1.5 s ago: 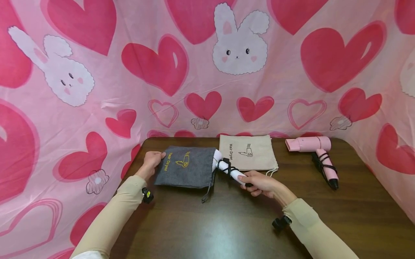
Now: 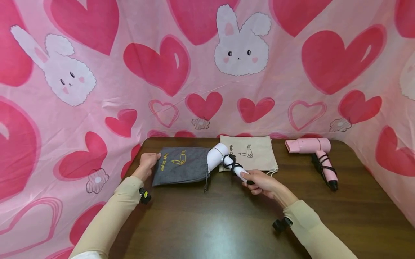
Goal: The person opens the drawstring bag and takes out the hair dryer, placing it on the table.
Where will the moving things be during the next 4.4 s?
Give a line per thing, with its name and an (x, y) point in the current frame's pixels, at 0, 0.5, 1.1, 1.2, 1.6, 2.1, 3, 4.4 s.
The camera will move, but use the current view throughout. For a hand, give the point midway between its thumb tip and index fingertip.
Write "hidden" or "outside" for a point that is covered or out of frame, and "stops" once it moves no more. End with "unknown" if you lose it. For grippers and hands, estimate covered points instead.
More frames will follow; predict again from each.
gray drawstring bag: (182, 165) (181, 165) (181, 166) (181, 165) (183, 166) (184, 166) (186, 166) (187, 156)
white hair dryer: (224, 156) (226, 156) (230, 156) (231, 156) (235, 154) (244, 153) (256, 152) (265, 158)
left hand: (158, 158) (158, 157) (157, 157) (157, 157) (158, 157) (161, 157) (183, 170) (187, 165)
right hand: (240, 178) (243, 177) (247, 177) (247, 177) (251, 177) (260, 176) (269, 175) (271, 184)

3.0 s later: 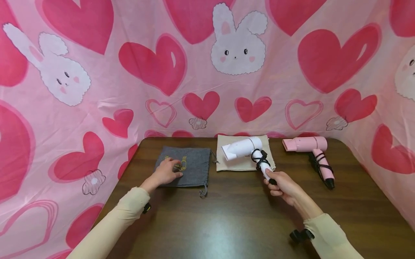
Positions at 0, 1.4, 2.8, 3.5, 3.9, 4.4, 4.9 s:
gray drawstring bag: (184, 166) (184, 156) (188, 153) stops
white hair dryer: (254, 151) (262, 157) (261, 161) stops
left hand: (180, 170) (185, 165) (188, 160) (188, 160) unknown
right hand: (267, 175) (269, 184) (265, 189) (264, 194) (268, 193) (269, 193) unknown

